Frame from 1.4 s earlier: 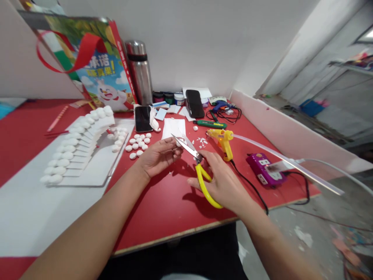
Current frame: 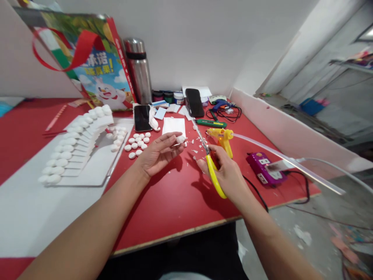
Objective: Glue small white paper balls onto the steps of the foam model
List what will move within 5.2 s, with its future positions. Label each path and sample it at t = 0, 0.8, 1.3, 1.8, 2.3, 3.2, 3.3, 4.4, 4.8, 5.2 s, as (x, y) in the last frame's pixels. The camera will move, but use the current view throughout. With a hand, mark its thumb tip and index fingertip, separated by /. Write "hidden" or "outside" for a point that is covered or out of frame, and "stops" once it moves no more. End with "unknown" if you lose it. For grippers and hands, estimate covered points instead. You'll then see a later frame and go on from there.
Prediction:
scissors with yellow and red handles: (209, 159) (199, 164) (198, 162) (208, 158) (203, 158) (196, 163) (196, 163) (197, 163) (200, 157) (194, 163)
left hand: (179, 140)/(179, 134) (183, 143)/(180, 138) (182, 144)/(179, 139) (179, 143)/(180, 134) (175, 139)/(177, 134) (176, 142)/(174, 140) (176, 142)/(175, 141) (178, 142)/(178, 142) (179, 144)/(181, 137) (180, 142)/(177, 135)
right hand: (196, 160)/(205, 150) (186, 168)/(197, 151) (187, 167)/(196, 153) (196, 158)/(202, 154) (192, 160)/(199, 153) (182, 171)/(195, 150) (181, 171)/(194, 151) (188, 165)/(195, 155) (200, 157)/(204, 153) (183, 140)/(184, 144)

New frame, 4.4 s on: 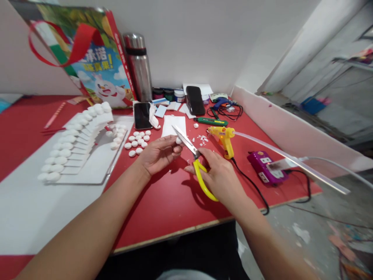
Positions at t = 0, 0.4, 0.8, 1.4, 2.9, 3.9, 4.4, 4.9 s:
folded white tissue: (174, 124) (174, 124) (174, 124) (174, 124) (174, 124) (174, 124) (184, 119) (156, 126)
small white paper ball: (178, 140) (180, 138) (176, 136) (179, 139) (180, 139) (154, 148) stops
left hand: (179, 140)/(179, 140) (180, 143)/(182, 135) (181, 140)/(178, 133) (181, 140)/(177, 135) (182, 143)/(183, 136) (154, 147)/(153, 147) (164, 134)/(161, 132) (164, 130)/(154, 128)
right hand: (189, 163)/(196, 153) (201, 155)/(205, 152) (183, 138)/(184, 142) (178, 137)/(181, 140) (178, 139)/(184, 139) (178, 144)/(176, 134) (187, 129)/(187, 134) (177, 149)/(163, 140)

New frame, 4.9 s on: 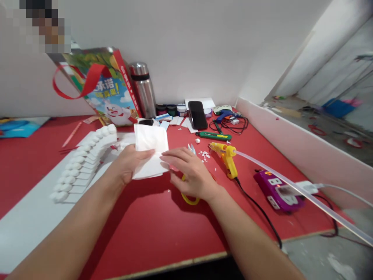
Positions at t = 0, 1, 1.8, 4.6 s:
scissors with yellow and red handles: (192, 191) (192, 191) (225, 192) (245, 214)
folded white tissue: (151, 150) (172, 124) (169, 126) (169, 126)
white paper scraps: (205, 156) hidden (193, 163) (215, 200)
left hand: (161, 151)/(153, 147) (170, 119)/(163, 103) (190, 171)/(185, 155) (221, 196)/(226, 189)
right hand: (173, 171)/(159, 163) (197, 150)/(193, 144) (220, 182)/(209, 187) (234, 221)/(231, 201)

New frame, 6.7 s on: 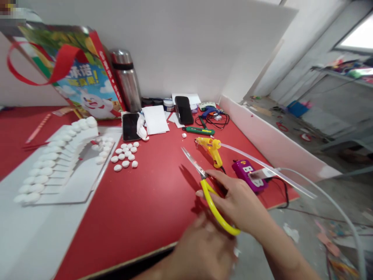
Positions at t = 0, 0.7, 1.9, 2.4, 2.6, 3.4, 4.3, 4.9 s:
scissors with yellow and red handles: (208, 187) (208, 181) (184, 155) stops
white foam staircase model: (65, 162) (65, 162) (65, 162) (65, 162) (65, 162) (75, 156) (99, 167) (104, 169)
bunch of white paper balls: (125, 155) (125, 155) (132, 154) (152, 160) (172, 163) (162, 161) stops
left hand: (237, 259)/(237, 238) (183, 175)/(185, 180) (136, 158)/(135, 143) (157, 165)/(156, 146) (175, 166)/(174, 147) (80, 171)/(34, 148) (98, 189)/(59, 164) (134, 181)/(139, 173)
right hand: (203, 188)/(203, 175) (208, 186)/(209, 167) (135, 145)/(130, 143) (154, 149)/(153, 152) (174, 150)/(170, 151) (184, 140)/(178, 136) (180, 147)/(175, 146) (212, 158)/(214, 154)

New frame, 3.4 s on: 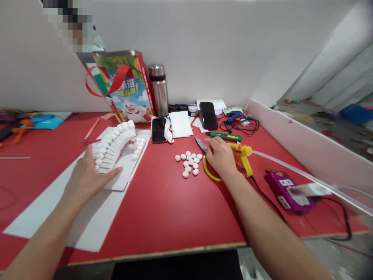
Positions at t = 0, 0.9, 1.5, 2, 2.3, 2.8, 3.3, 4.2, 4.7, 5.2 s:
yellow hot glue gun: (241, 154) (241, 154) (241, 154) (239, 151) (240, 151) (243, 136) (216, 140) (207, 146) (206, 146) (210, 145)
white foam staircase model: (117, 152) (134, 163) (141, 165) stops
small white paper ball: (186, 174) (186, 174) (186, 174) (186, 174) (186, 174) (193, 156) (189, 157) (190, 161) stops
left hand: (120, 165)/(92, 143) (133, 182)/(108, 157) (165, 179)/(168, 172) (191, 178)/(185, 176) (187, 175)/(188, 176) (195, 159)/(194, 152) (189, 158)/(190, 153) (193, 161)/(190, 157) stops
right hand: (209, 145)/(204, 141) (207, 151)/(201, 150) (241, 165)/(243, 162) (234, 158)/(245, 168) (235, 158)/(242, 166) (234, 143)/(231, 144) (203, 146)/(204, 144) (192, 162)/(195, 153) (190, 161)/(194, 153) (195, 157)/(198, 151)

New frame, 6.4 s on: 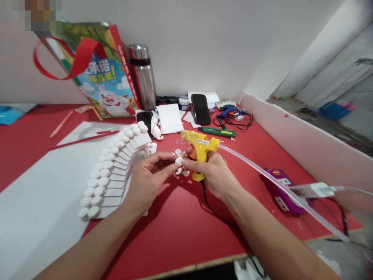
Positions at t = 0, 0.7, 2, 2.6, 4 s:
yellow hot glue gun: (201, 146) (206, 143) (230, 181) (229, 183) (232, 186)
right hand: (181, 161)/(187, 153) (189, 149)/(192, 154) (214, 184)/(216, 207) (212, 186)/(220, 213) (214, 190)/(222, 216)

